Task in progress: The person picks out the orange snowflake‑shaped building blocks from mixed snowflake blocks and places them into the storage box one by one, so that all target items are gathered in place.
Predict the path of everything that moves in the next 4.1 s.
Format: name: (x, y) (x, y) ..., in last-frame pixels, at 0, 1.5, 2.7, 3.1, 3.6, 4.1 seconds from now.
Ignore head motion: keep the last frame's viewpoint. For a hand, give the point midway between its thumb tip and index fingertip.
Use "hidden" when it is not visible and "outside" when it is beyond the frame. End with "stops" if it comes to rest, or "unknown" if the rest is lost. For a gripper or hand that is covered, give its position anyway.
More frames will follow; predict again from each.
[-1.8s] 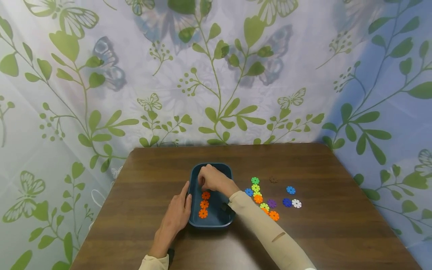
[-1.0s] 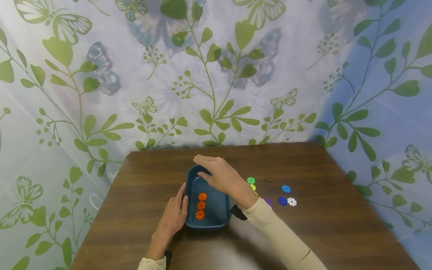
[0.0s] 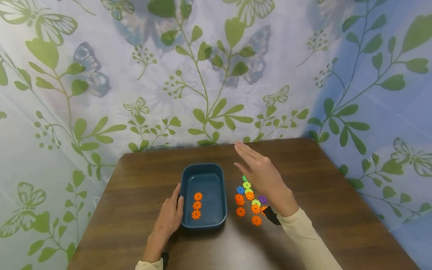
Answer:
right hand: (238, 158) (250, 197) (250, 198) (251, 198) stops

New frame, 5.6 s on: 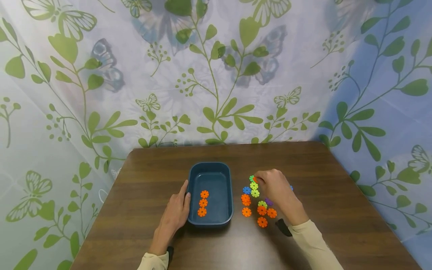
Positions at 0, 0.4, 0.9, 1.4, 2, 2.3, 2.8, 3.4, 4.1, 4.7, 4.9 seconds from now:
orange snowflake block: (255, 179) (250, 172) (240, 161) (227, 157) (213, 157) (208, 159) (202, 167) (200, 176) (203, 181) (206, 185) (206, 185)
right hand: (259, 180) (253, 173) (243, 162) (230, 158) (215, 157) (210, 159) (203, 165) (201, 172) (204, 177) (206, 182) (205, 183)

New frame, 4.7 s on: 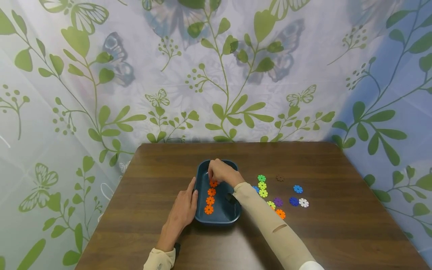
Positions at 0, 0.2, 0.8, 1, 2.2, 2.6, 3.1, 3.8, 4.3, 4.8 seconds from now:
right hand: (214, 180) (213, 181) (212, 181) (212, 180) (238, 155) (254, 164) (257, 180) (255, 200) stops

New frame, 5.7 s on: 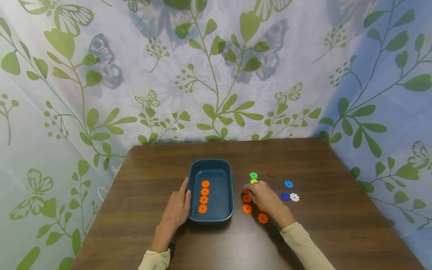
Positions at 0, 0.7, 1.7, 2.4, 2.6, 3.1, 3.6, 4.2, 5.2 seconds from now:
orange snowflake block: (246, 193) (246, 180) (229, 157) (209, 160) (205, 163) (203, 172) (204, 176) stops
right hand: (248, 193) (250, 179) (232, 156) (211, 158) (207, 161) (204, 168) (206, 170) (206, 172) (203, 168)

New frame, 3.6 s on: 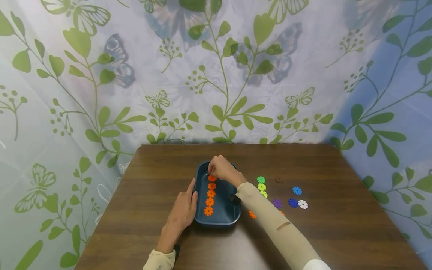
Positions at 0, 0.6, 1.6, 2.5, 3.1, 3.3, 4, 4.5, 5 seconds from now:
right hand: (214, 171) (213, 174) (211, 169) (241, 164) (267, 182) (272, 189) (275, 214) (275, 219) (273, 217)

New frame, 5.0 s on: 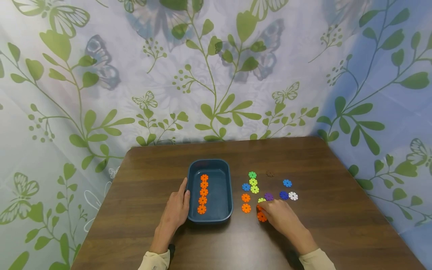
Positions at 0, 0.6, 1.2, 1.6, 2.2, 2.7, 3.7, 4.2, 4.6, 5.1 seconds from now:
orange snowflake block: (261, 207) (260, 203) (258, 190) (254, 183) (230, 172) (215, 171) (207, 197) (210, 205) (211, 207) (211, 211)
right hand: (264, 211) (264, 205) (263, 194) (258, 185) (234, 173) (218, 171) (206, 194) (211, 202) stops

